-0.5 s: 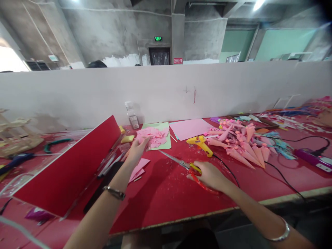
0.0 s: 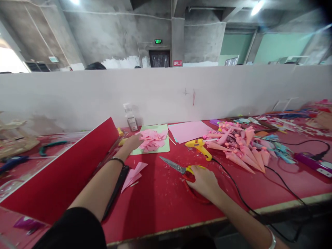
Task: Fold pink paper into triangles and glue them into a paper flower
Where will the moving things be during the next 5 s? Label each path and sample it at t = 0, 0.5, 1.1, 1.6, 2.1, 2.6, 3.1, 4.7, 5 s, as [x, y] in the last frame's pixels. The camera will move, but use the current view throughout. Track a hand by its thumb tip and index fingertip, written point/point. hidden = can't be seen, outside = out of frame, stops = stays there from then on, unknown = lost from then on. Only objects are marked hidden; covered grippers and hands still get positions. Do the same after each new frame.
scissors with red and yellow handles: [185, 172] [185, 171] [185, 171] [185, 170] [185, 170] [185, 171] [185, 172] [158, 165] [159, 169]
black smartphone: [116, 190] [116, 190] [116, 190] [116, 190] [116, 190] [114, 191] [110, 188] [103, 189] [103, 189]
folded pink paper triangles: [133, 175] [133, 175] [137, 172] [138, 171] [139, 171] [135, 173] stops
right hand: [185, 178]/[191, 172] [186, 178]/[192, 172] [186, 178]/[192, 172] [186, 178]/[192, 172] [186, 178]/[193, 173] [187, 179]/[192, 173] [187, 178]/[191, 172] [191, 165]/[185, 163] [205, 153]/[205, 147]

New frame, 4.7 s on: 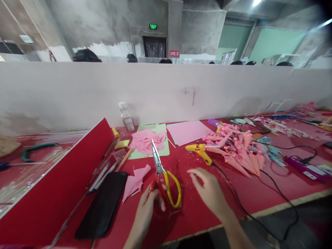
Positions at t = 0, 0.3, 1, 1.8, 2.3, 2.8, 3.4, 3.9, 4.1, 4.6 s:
scissors with red and yellow handles: [161, 174] [163, 179] [165, 186] stops
yellow hot glue gun: [200, 150] [200, 149] [214, 153] stops
left hand: [159, 188]/[166, 188] [158, 194]/[166, 195] [159, 200]/[165, 205] [158, 197]/[166, 198] [158, 197]/[164, 205] [157, 197]/[165, 204] stops
right hand: [195, 175]/[189, 171] [206, 157]/[206, 151] [222, 166]/[222, 162] [177, 142]/[178, 139] [184, 132]/[186, 130] [180, 140]/[181, 139] [179, 146]/[181, 140] [179, 146]/[182, 144] [179, 143]/[181, 141] [176, 145]/[180, 142]

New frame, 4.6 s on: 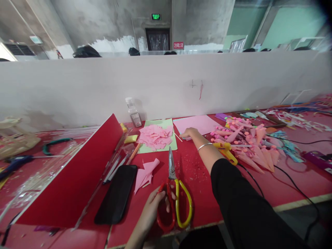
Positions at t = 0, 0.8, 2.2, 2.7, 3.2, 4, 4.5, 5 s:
scissors with red and yellow handles: [172, 180] [172, 180] [173, 180] [173, 180] [172, 179] [173, 180] [146, 191] [134, 134]
large pink paper sheet: [196, 125] [196, 125] [196, 124] [196, 125] [196, 125] [189, 117] [191, 124] [176, 194]
left hand: [166, 190]/[174, 194] [167, 190]/[173, 195] [167, 191]/[174, 195] [166, 190]/[174, 195] [167, 191]/[174, 196] [167, 191]/[173, 195] [140, 209]/[150, 202] [119, 158]/[143, 144]
right hand: [182, 140]/[186, 137] [181, 138]/[185, 131] [185, 132]/[187, 131] [181, 137]/[188, 136] [186, 137]/[188, 137] [189, 117]/[191, 115] [226, 142]/[213, 137] [208, 225]/[202, 223]

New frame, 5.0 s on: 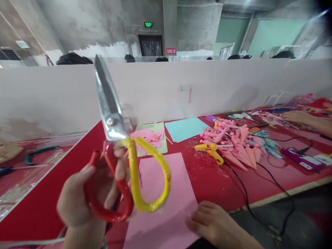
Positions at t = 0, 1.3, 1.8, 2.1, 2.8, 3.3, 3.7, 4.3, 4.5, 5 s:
scissors with red and yellow handles: [117, 140] [178, 131] stops
large pink paper sheet: [162, 197] [164, 186] [165, 193] [167, 191] [174, 185] [173, 187] [173, 187] [174, 192] [174, 192] [173, 189]
short wooden stick: [133, 191] [133, 191] [133, 191] [133, 191] [133, 191] [133, 191] [133, 191] [137, 201] [143, 158] hidden
right hand: [192, 226]/[188, 224] [194, 217]/[189, 217] [208, 207]/[194, 204] [209, 204]/[202, 202] [212, 196]/[209, 189] [205, 191]/[201, 189] [204, 190]/[201, 192] [204, 190]/[199, 190] [204, 190]/[202, 193] [204, 189]/[204, 194]

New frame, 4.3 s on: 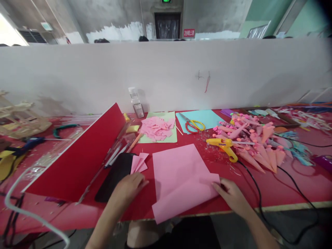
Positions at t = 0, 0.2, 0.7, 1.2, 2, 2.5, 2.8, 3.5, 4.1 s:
large pink paper sheet: [181, 180] [180, 180] [180, 177] [179, 176] [180, 172] [180, 172] [175, 171] [178, 166] [178, 166]
short wooden stick: [146, 182] [153, 144] hidden hidden hidden hidden hidden hidden hidden
left hand: [147, 180]/[143, 185] [153, 144]/[151, 149] [149, 128]/[152, 129] [158, 195]/[156, 177] [159, 180]/[158, 188] [159, 181]/[157, 189] [157, 176]/[154, 175] [181, 192]/[183, 175] [181, 193]/[183, 174]
right hand: [212, 184]/[207, 182] [213, 184]/[209, 185] [213, 182]/[212, 187] [207, 168]/[210, 176] [212, 160]/[208, 156] [211, 163]/[206, 155] [192, 186]/[188, 168] [193, 182]/[191, 166] [193, 181]/[190, 167]

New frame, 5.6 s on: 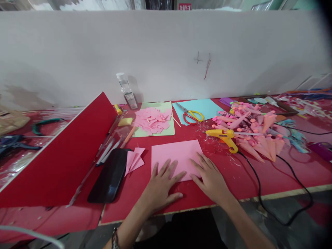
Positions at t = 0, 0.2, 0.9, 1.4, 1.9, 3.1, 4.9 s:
large pink paper sheet: [177, 160] [177, 160] [177, 161] [178, 162] [178, 162] [181, 181] [174, 170]
left hand: [183, 195]/[186, 172] [184, 200]/[187, 174] [179, 212]/[185, 180] [156, 215]/[163, 184] [151, 202]/[157, 184] [161, 165]/[160, 159] [154, 171]/[155, 173]
right hand: [193, 174]/[190, 159] [193, 174]/[190, 159] [193, 174]/[190, 159] [193, 174]/[190, 159] [193, 175]/[190, 160] [168, 160]/[171, 162] unknown

